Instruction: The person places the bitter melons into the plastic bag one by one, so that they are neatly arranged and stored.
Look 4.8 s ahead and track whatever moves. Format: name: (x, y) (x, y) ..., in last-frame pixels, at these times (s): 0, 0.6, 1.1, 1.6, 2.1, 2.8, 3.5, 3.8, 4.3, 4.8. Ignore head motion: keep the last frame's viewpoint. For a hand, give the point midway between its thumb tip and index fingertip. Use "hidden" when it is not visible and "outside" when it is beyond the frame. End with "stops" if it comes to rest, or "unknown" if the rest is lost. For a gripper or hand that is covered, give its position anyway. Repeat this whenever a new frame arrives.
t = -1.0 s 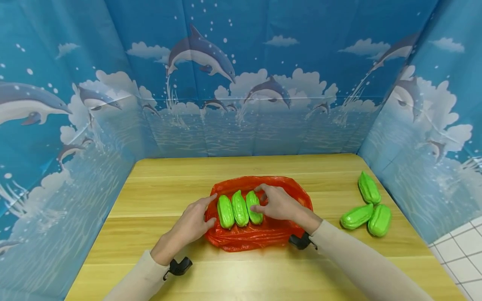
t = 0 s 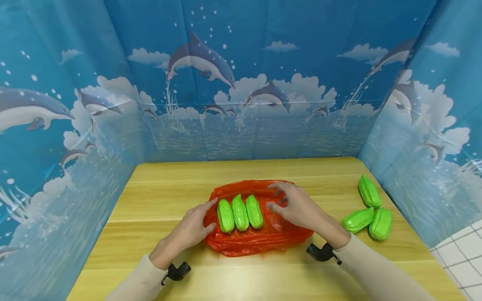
green bitter melon: (370, 192) (370, 192) (370, 192) (370, 192) (370, 192) (366, 192) (365, 192) (365, 192) (365, 191) (363, 184)
right hand: (275, 197) (301, 184) (321, 181) (336, 182) (352, 182) (367, 182) (369, 185) (370, 186) (370, 184) (368, 179)

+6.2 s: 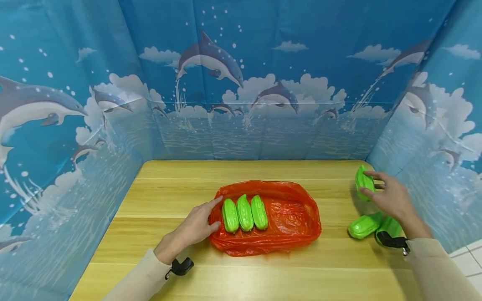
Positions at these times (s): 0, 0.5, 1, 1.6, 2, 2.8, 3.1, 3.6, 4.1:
green bitter melon: (364, 183) (362, 184) (359, 183) (355, 183) (351, 182) (342, 185) (337, 186) (324, 186) (312, 188)
right hand: (369, 180) (366, 180) (364, 179) (360, 178) (355, 178) (346, 182) (341, 182) (329, 183) (318, 186)

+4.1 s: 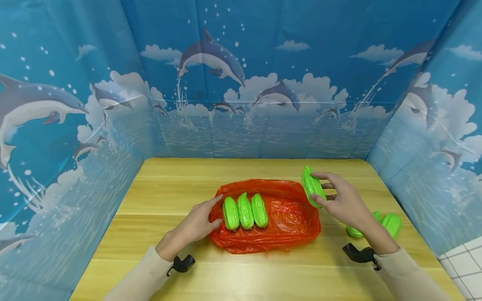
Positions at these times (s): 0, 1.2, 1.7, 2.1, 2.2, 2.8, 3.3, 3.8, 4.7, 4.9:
green bitter melon: (313, 187) (292, 197) (284, 203) (283, 205) (282, 206) (279, 205) (273, 209) (277, 211) stops
right hand: (318, 185) (297, 194) (289, 197) (286, 198) (284, 199) (282, 197) (282, 199) (284, 199) (298, 193) (304, 193)

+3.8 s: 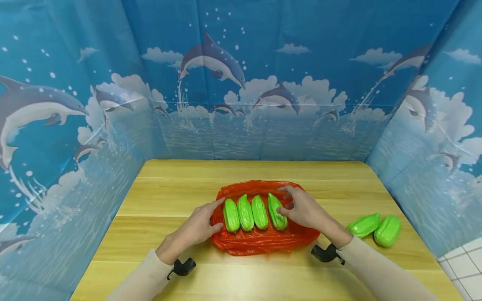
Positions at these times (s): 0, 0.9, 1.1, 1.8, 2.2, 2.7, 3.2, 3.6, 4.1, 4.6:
green bitter melon: (387, 231) (387, 231) (387, 231) (387, 231) (387, 231) (387, 231) (385, 227) (373, 218) stops
green bitter melon: (364, 225) (364, 225) (364, 225) (364, 225) (364, 225) (364, 225) (363, 223) (351, 217) stops
right hand: (283, 201) (298, 195) (304, 195) (329, 194) (352, 200) (384, 211) (380, 217) (368, 211) stops

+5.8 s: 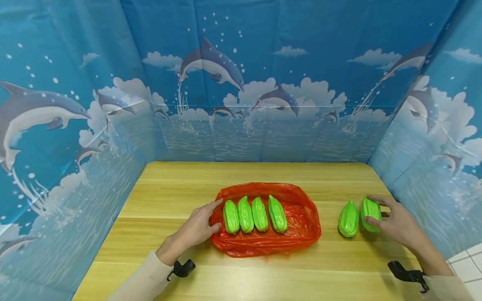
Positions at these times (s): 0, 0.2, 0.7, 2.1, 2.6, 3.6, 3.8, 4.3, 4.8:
green bitter melon: (371, 214) (370, 213) (364, 209) (336, 203) (328, 201) (306, 201) (298, 202) (279, 206) (266, 207)
right hand: (374, 206) (373, 206) (366, 203) (339, 199) (331, 198) (307, 198) (300, 200) (283, 203) (270, 203)

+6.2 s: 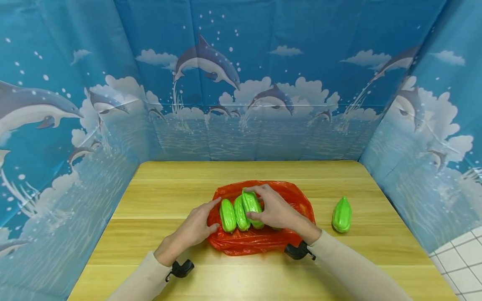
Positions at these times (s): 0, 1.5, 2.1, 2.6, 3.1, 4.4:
right hand: (253, 203) (255, 204) (267, 200) (280, 194) (298, 191) (342, 200)

